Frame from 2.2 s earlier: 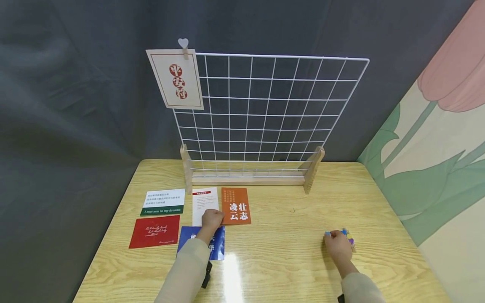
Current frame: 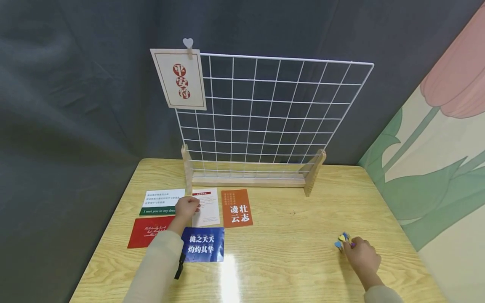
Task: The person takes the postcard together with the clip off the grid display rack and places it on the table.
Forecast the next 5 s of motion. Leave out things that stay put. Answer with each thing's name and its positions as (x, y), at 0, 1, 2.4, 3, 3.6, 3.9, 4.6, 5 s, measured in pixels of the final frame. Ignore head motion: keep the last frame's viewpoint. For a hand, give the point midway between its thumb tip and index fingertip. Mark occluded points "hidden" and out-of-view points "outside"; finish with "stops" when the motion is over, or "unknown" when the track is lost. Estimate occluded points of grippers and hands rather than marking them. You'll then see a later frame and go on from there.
left hand: (203, 201) (190, 179) (177, 142) (171, 131) (169, 123) (167, 118) (165, 105) (164, 100)
right hand: (355, 243) (368, 209) (380, 164) (381, 148) (380, 133) (383, 127) (387, 109) (388, 93)

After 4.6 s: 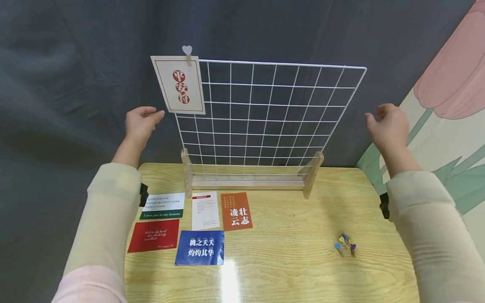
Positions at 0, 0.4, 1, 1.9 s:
right hand: (380, 111) (381, 96) (372, 66) (321, 41)

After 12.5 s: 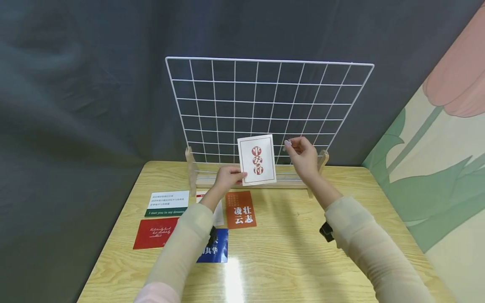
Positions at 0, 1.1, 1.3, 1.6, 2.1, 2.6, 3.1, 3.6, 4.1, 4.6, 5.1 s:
white postcard with red Chinese characters: (257, 160) (266, 187) (269, 191) (270, 196) (271, 208) (273, 215) (274, 217) (274, 219) (270, 218) stops
wooden clip with white heart: (289, 145) (299, 182) (300, 187) (299, 195) (300, 208) (313, 223) (329, 241) (337, 251) (345, 255) (351, 257) (351, 258)
left hand: (251, 174) (262, 200) (264, 204) (265, 210) (267, 220) (270, 225) (271, 227) (270, 229) (266, 227) (266, 221) (265, 222)
right hand: (292, 143) (303, 182) (304, 187) (304, 193) (305, 207) (317, 223) (335, 242) (344, 252) (354, 259) (360, 261) (362, 262)

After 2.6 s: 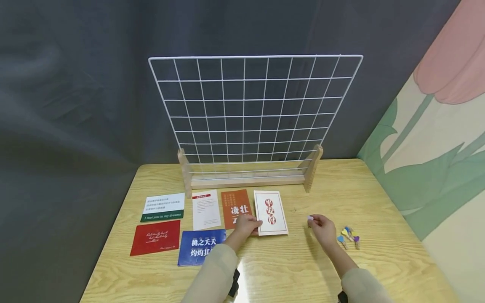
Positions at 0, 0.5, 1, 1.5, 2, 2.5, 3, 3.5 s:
wooden clip with white heart: (310, 219) (327, 235) (335, 245) (343, 248) (349, 251) (349, 251) hidden hidden
left hand: (267, 222) (269, 224) (268, 227) (264, 225) (263, 219) (262, 220) (259, 217) (251, 210)
right hand: (314, 219) (333, 236) (342, 245) (352, 252) (358, 254) (360, 255) (348, 239) (335, 218)

